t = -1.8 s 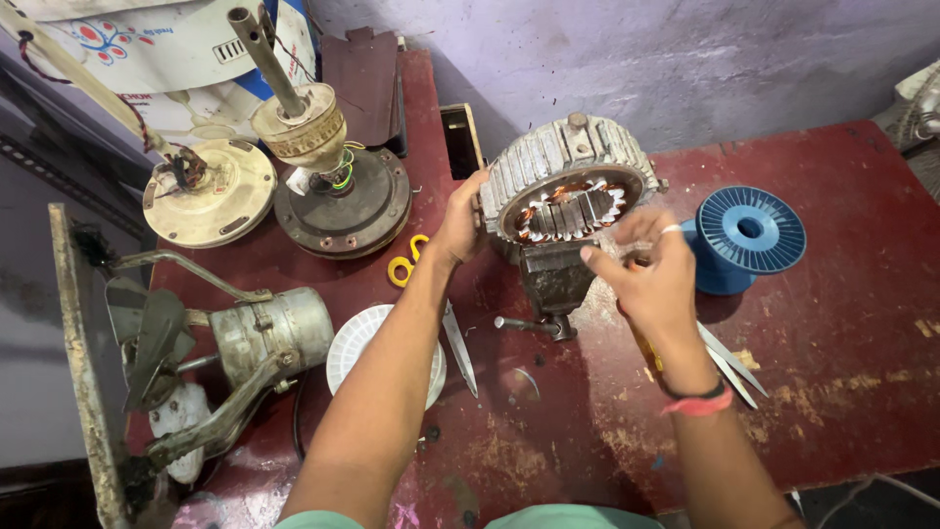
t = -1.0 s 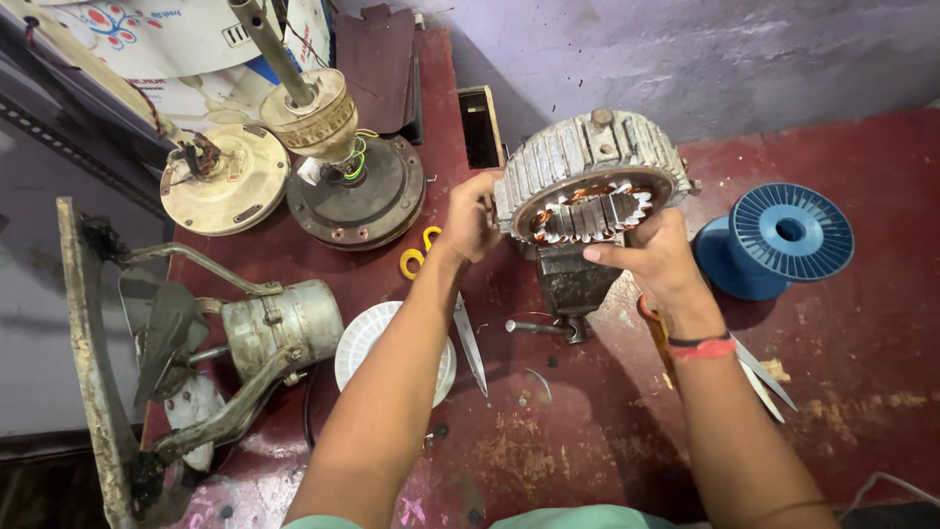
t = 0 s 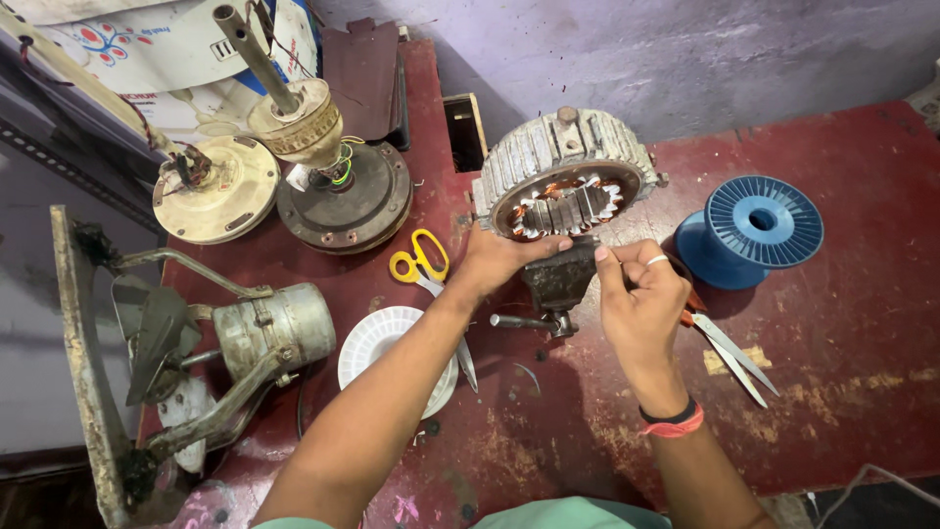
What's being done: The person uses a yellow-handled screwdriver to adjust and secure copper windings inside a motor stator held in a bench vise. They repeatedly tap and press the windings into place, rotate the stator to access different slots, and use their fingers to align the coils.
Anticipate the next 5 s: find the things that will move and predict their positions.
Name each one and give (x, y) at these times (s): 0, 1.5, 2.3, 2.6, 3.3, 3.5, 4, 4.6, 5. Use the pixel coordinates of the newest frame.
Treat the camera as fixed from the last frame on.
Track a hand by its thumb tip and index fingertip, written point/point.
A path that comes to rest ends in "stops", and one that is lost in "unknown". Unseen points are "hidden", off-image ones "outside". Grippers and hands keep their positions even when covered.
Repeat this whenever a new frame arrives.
thin copper wire strand: (605, 259) hidden hidden hidden hidden hidden (580, 261) (593, 291) (569, 282)
left hand: (567, 245)/(553, 198) (559, 248)/(545, 196) (557, 277)/(538, 212) (564, 285)/(549, 220) (555, 270)/(513, 204) (562, 276)/(523, 214) (556, 265)/(499, 201) (549, 271)/(507, 184) (546, 271)/(511, 190)
right hand: (604, 250)/(608, 264) (576, 240)/(583, 171) (578, 271)/(581, 221) (593, 294)/(595, 232) (586, 270)/(597, 273) (586, 270)/(597, 276) (592, 268)/(601, 273) (615, 304)/(619, 302) (578, 283)/(561, 267)

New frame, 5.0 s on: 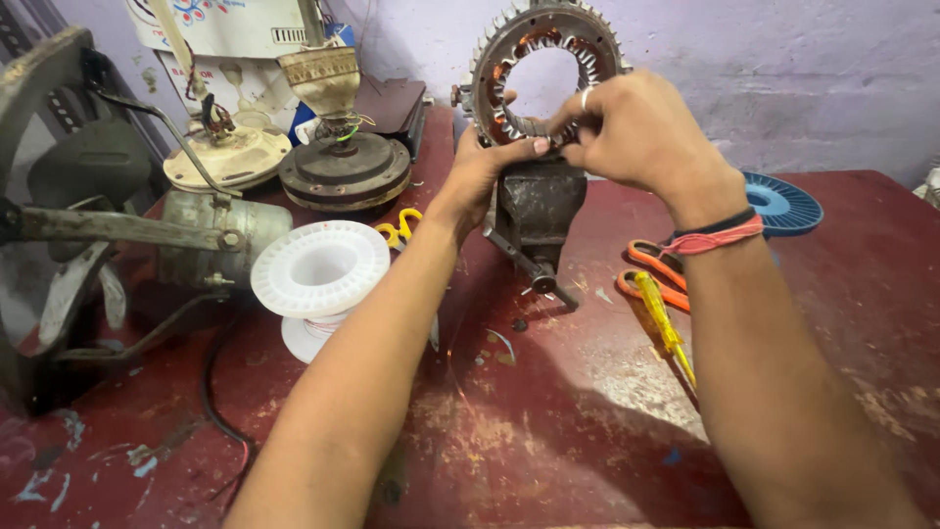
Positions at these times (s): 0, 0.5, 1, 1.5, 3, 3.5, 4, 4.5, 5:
thin copper wire strand: (564, 141) (556, 146) (554, 153) (556, 153) (566, 149) (595, 121) (588, 148) (572, 145) (580, 152)
left hand: (541, 144)/(513, 95) (533, 142)/(511, 100) (537, 149)/(512, 105) (535, 150)/(511, 106) (483, 104)/(457, 88) (566, 153)/(561, 143) (568, 159)/(567, 148) (575, 163)/(566, 158) (593, 156)/(557, 165)
right hand: (573, 142)/(556, 119) (565, 147)/(557, 136) (565, 147)/(558, 137) (564, 147)/(562, 141) (578, 145)/(577, 132) (628, 103)/(630, 109) (665, 88)/(641, 96) (590, 127)/(572, 83) (582, 132)/(570, 96)

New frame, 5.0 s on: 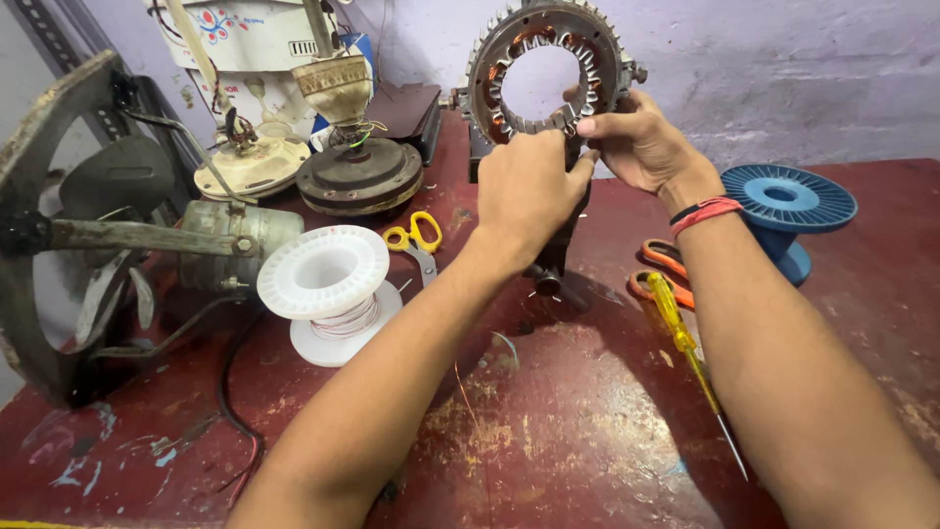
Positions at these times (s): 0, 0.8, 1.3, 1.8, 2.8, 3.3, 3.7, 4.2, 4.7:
yellow-handled screwdriver: (690, 354) (690, 354) (690, 354) (690, 354) (690, 354) (690, 354) (687, 346) (681, 272) (637, 191)
thin copper wire strand: (582, 150) hidden hidden (595, 192) (611, 187) (576, 187) stops
left hand: (593, 153)/(558, 164) (544, 312)/(543, 311) (604, 230)/(582, 229) (560, 156)/(551, 133) (568, 133)/(571, 137) (532, 235)/(517, 236) (512, 163)/(479, 138) (543, 146)/(513, 101) (542, 150)/(513, 89)
right hand: (583, 129)/(572, 92) (582, 137)/(570, 90) (591, 119)/(573, 85) (571, 143)/(568, 102) (581, 140)/(565, 96) (626, 80)/(609, 111) (646, 258)/(667, 256) (658, 192)/(658, 185) (638, 166)/(646, 171)

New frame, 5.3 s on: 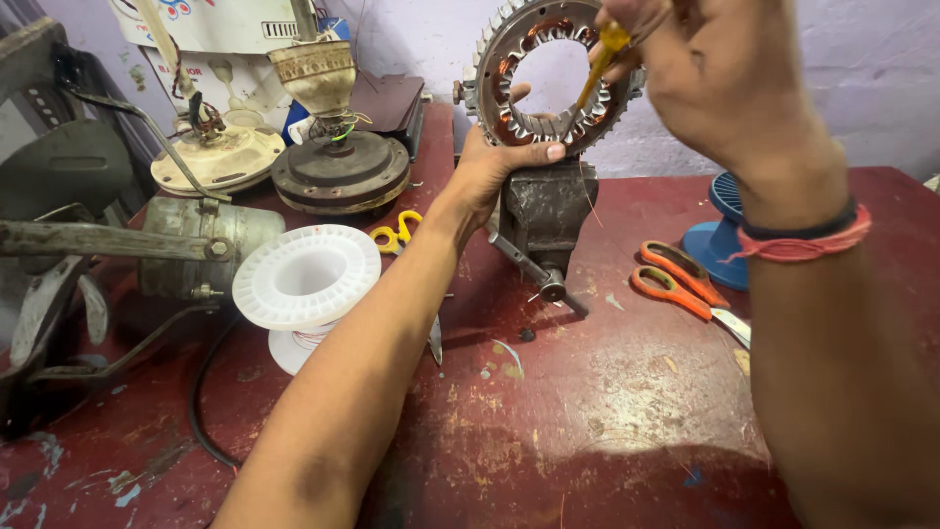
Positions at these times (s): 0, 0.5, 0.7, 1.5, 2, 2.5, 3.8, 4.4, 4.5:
yellow-handled screwdriver: (593, 76) (578, 79) (571, 77) (636, 196) (649, 220) (613, 262) stops
thin copper wire strand: (586, 191) (586, 191) (586, 191) (586, 191) (586, 191) (586, 191) hidden (586, 174) (566, 187)
left hand: (556, 152)/(525, 90) (554, 144)/(523, 90) (555, 144)/(524, 90) (557, 148)/(527, 93) (551, 148)/(519, 85) (555, 150)/(532, 93) (553, 147)/(533, 105) stops
right hand: (646, 5)/(627, 26) (587, 10)/(584, 29) (569, 23)/(573, 35) unknown

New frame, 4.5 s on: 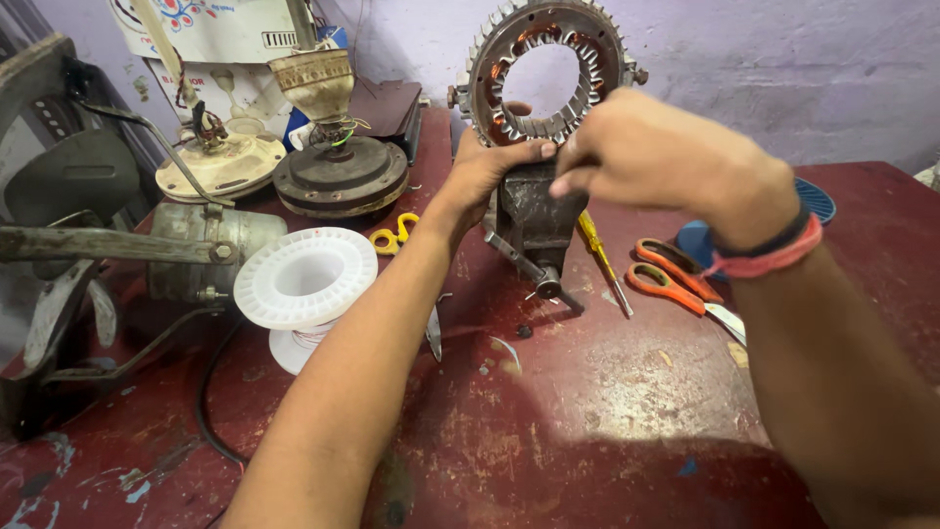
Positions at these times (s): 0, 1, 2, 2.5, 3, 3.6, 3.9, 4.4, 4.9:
thin copper wire strand: (558, 185) (605, 181) (568, 196) (634, 187) (592, 150) (570, 144) (573, 132) (556, 129) (554, 135)
left hand: (546, 150)/(528, 112) (534, 135)/(519, 104) (548, 182)/(567, 166) (572, 171)/(574, 147) (550, 142)/(538, 147) (552, 150)/(533, 154) (468, 111)/(472, 126) (433, 58)/(505, 78) (447, 68)/(500, 83)
right hand: (563, 194)/(562, 182) (617, 168)/(570, 152) (577, 216)/(567, 207) (602, 121)/(586, 114) (601, 137)/(592, 126) (582, 103)/(560, 94) (587, 112)/(558, 94) (569, 126)/(542, 105) (575, 126)/(551, 108)

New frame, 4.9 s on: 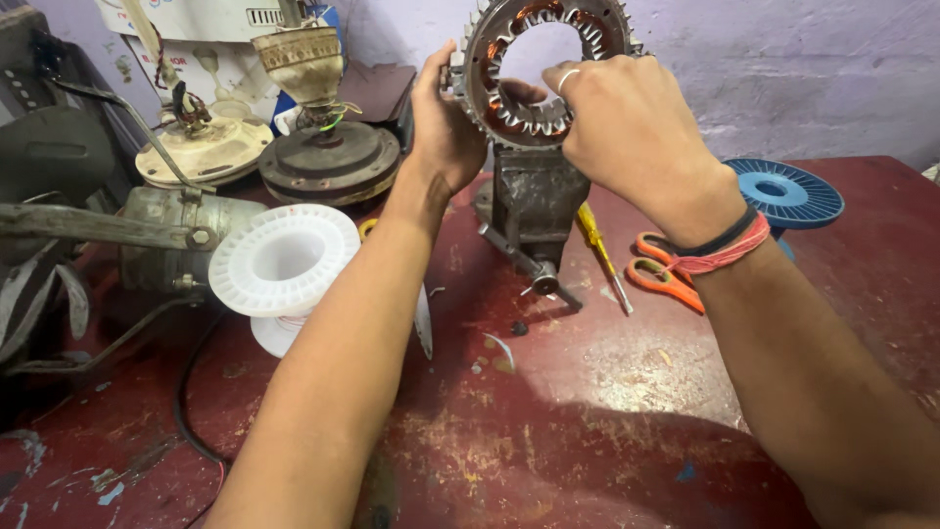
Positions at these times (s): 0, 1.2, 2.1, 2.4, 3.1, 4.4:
thin copper wire strand: (558, 118) (554, 147) (554, 142) (551, 144) (566, 114) (594, 156)
left hand: (443, 43)/(500, 61) (447, 57)/(514, 68) (513, 144)/(528, 103) (535, 140)/(529, 106) (546, 138)/(522, 95) (542, 138)/(533, 104)
right hand: (581, 108)/(555, 89) (566, 143)/(554, 126) (566, 143)/(562, 127) (560, 147)/(551, 126) (569, 99)/(578, 93) (621, 138)/(608, 152)

